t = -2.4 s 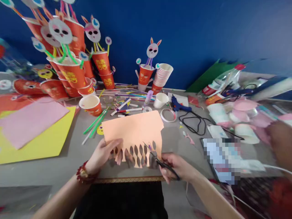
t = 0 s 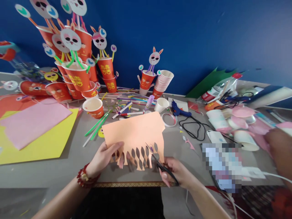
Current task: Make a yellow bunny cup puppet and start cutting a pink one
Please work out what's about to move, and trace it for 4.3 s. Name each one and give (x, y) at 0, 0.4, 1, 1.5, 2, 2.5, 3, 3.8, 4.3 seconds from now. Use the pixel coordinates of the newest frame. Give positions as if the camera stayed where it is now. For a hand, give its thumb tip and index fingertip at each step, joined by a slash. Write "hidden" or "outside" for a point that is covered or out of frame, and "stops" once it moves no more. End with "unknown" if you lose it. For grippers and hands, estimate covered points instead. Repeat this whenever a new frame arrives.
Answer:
black-handled scissors: (160, 165) (158, 163) (158, 163) (157, 163) (157, 161) stops
right hand: (159, 175)/(163, 173) (160, 173)/(159, 172) (159, 174)/(159, 171) (159, 174)/(160, 173) (159, 171)/(160, 172) (158, 170)/(158, 172) (157, 169)/(155, 170) (156, 168)/(158, 170) (155, 168)/(154, 168)

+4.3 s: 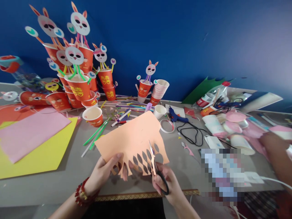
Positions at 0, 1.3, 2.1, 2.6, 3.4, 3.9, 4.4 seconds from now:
peach paper sheet with cut-outs: (132, 141) (133, 141) (132, 142) (131, 143) (138, 138) (154, 144) (159, 145)
black-handled scissors: (156, 168) (155, 167) (154, 167) (154, 167) (192, 159) (189, 160) (177, 161)
left hand: (122, 153)/(130, 166) (124, 156)/(132, 174) (125, 155)/(133, 173) (123, 153)/(129, 169) (135, 148)/(139, 155) (154, 152)/(157, 150) (160, 160)/(165, 154)
right hand: (155, 177)/(154, 178) (151, 173)/(150, 173) (148, 170)/(149, 173) (143, 167)/(155, 172) (184, 159)/(183, 161) (182, 162)/(183, 163) (171, 160)/(170, 155)

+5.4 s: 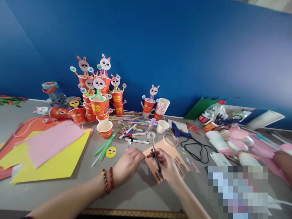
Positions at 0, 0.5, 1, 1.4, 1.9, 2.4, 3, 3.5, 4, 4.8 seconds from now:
black-handled scissors: hidden (147, 146) (149, 148) (148, 148) (135, 154) (135, 156) (135, 156) (138, 153) (135, 155) (135, 155)
small peach and pink paper ear: (144, 156) (141, 152) (140, 151) (137, 150) (130, 142) stops
left hand: (141, 160)/(145, 161) (134, 159)/(142, 154) (138, 153)/(139, 156) (137, 150)/(136, 155) (130, 143)/(129, 147) stops

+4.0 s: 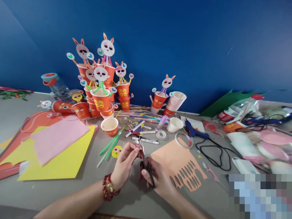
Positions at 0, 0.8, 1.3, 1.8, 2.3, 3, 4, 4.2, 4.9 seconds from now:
black-handled scissors: (145, 162) (143, 162) (145, 163) (156, 159) (166, 172) (201, 200) stops
small peach and pink paper ear: (138, 147) (138, 147) (138, 147) (139, 150) (136, 144) (141, 149) (143, 152) stops
left hand: (138, 148)/(137, 152) (138, 149)/(137, 152) (138, 148)/(137, 152) (140, 150)/(137, 153) (137, 145)/(134, 147) (141, 149)/(142, 150) (133, 141)/(137, 141) (122, 133)/(125, 132) (121, 148)/(123, 146)
right hand: (142, 169)/(144, 171) (142, 168)/(145, 171) (144, 166)/(147, 170) (149, 156)/(156, 159) (168, 168)/(169, 167) (157, 160)/(156, 158) (149, 156)/(144, 153) (147, 154)/(144, 153) (151, 150)/(149, 152)

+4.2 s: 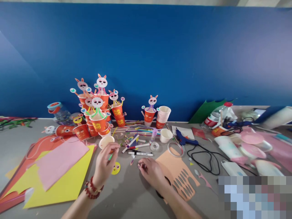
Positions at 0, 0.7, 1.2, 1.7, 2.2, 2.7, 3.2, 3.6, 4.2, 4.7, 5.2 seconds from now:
round yellow paper bunny face: (116, 168) (116, 168) (117, 169) (118, 168) (127, 167) (139, 166) (138, 166) (136, 167) (122, 152) (127, 161) (127, 162)
purple glue stick: (154, 134) (154, 134) (154, 134) (154, 134) (154, 134) (154, 134) (154, 136) (152, 144) (133, 180) (149, 183) (159, 177)
purple glue stick cap: (155, 131) (155, 131) (155, 131) (155, 131) (155, 131) (155, 131) (155, 131) (152, 134) (126, 177) (121, 168) (115, 169)
left hand: (118, 150)/(120, 148) (118, 164)/(120, 161) (117, 172)/(118, 166) (116, 170)/(117, 169) (116, 167)/(117, 169) (134, 167)/(135, 171) (135, 167)/(136, 169) (132, 169)/(135, 171) (120, 155)/(116, 169) (126, 159)/(124, 165) (124, 162)/(124, 166)
right hand: (143, 167)/(140, 166) (145, 163)/(144, 165) (144, 164)/(143, 167) (143, 164)/(143, 168) (143, 165)/(143, 169) (141, 168)/(144, 175) (155, 135)/(156, 134) (152, 142)/(152, 144) (130, 184)/(132, 181) (152, 178)/(149, 180) (158, 179)/(158, 172)

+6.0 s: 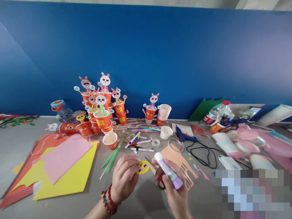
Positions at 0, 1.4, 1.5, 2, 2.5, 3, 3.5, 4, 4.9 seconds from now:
round yellow paper bunny face: (143, 167) (147, 161) (146, 161) (148, 162) (148, 161) (148, 163) (146, 167) (146, 166) (146, 164)
purple glue stick: (168, 170) (157, 178) (157, 178) (157, 179) (157, 176) (157, 175) (162, 169) (159, 169) (159, 169)
left hand: (136, 170)/(143, 167) (144, 169)/(150, 161) (144, 169)/(150, 160) (145, 169)/(150, 158) (144, 170)/(149, 159) stops
right hand: (165, 173)/(164, 162) (150, 176)/(150, 167) (151, 175)/(150, 166) (151, 176)/(149, 168) (151, 172)/(150, 166) (152, 170)/(150, 168) (155, 166)/(153, 165) stops

